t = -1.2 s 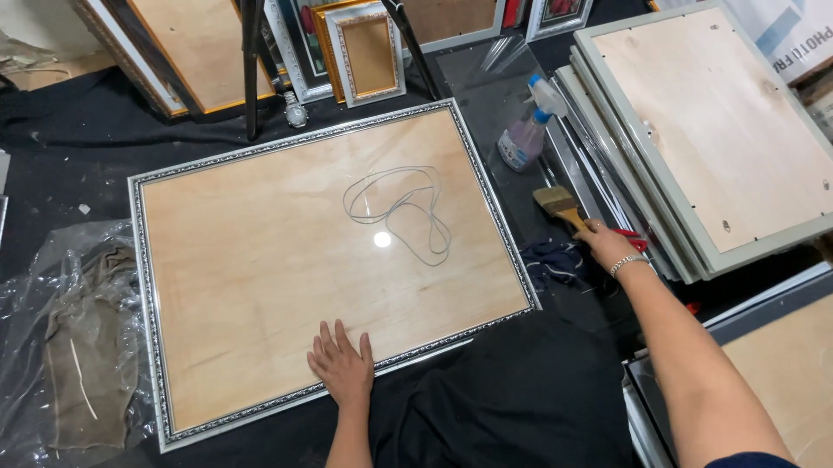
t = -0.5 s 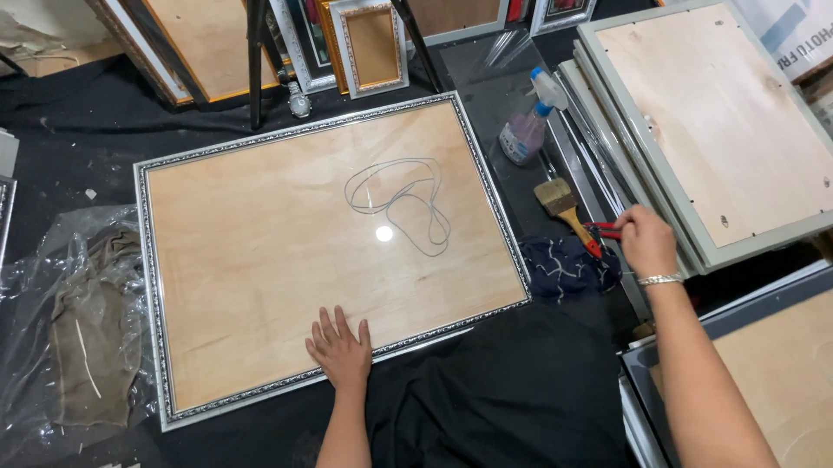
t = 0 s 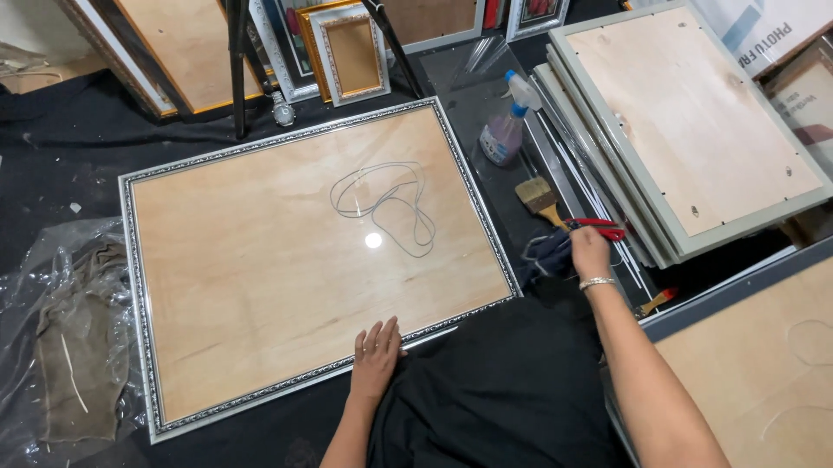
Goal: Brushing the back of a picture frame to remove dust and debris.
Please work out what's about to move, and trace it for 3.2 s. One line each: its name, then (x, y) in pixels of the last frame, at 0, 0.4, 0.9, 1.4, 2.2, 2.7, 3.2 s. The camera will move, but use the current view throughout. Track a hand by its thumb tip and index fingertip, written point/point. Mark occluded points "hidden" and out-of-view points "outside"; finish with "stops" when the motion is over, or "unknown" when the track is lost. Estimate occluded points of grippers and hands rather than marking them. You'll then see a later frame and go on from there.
dark blue cloth rag: (552, 254) (577, 239) (413, 289) (399, 284) (394, 296) (320, 318) (319, 320)
spray bottle with blue nozzle: (506, 127) (506, 127) (506, 127) (499, 120) (455, 226) (497, 267) (477, 250)
left hand: (405, 342)/(397, 327) (412, 341)/(399, 324) (402, 304)/(402, 270) (425, 322)/(403, 291) (420, 324)/(403, 296) (337, 342)/(317, 341) (323, 346)/(312, 347)
right hand: (577, 232)/(574, 243) (603, 197)/(609, 199) (482, 203)/(485, 199) (496, 101)/(515, 102) (415, 186)/(428, 194) (446, 253)/(468, 255) (436, 220)/(453, 220)

